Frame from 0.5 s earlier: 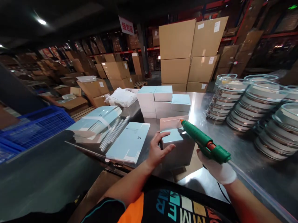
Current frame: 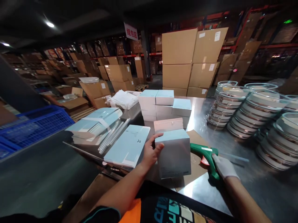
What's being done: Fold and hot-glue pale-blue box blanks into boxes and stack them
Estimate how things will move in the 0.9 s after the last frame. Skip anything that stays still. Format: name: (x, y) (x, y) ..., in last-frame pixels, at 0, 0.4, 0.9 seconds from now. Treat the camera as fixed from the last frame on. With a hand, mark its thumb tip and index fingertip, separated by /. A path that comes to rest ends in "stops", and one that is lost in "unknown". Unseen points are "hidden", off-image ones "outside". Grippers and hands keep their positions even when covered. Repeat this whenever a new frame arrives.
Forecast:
left hand: (163, 143)/(162, 135) (168, 151)/(168, 142) (164, 156)/(162, 146)
right hand: (212, 151)/(211, 159) (186, 142)/(185, 138) (182, 157)/(179, 149)

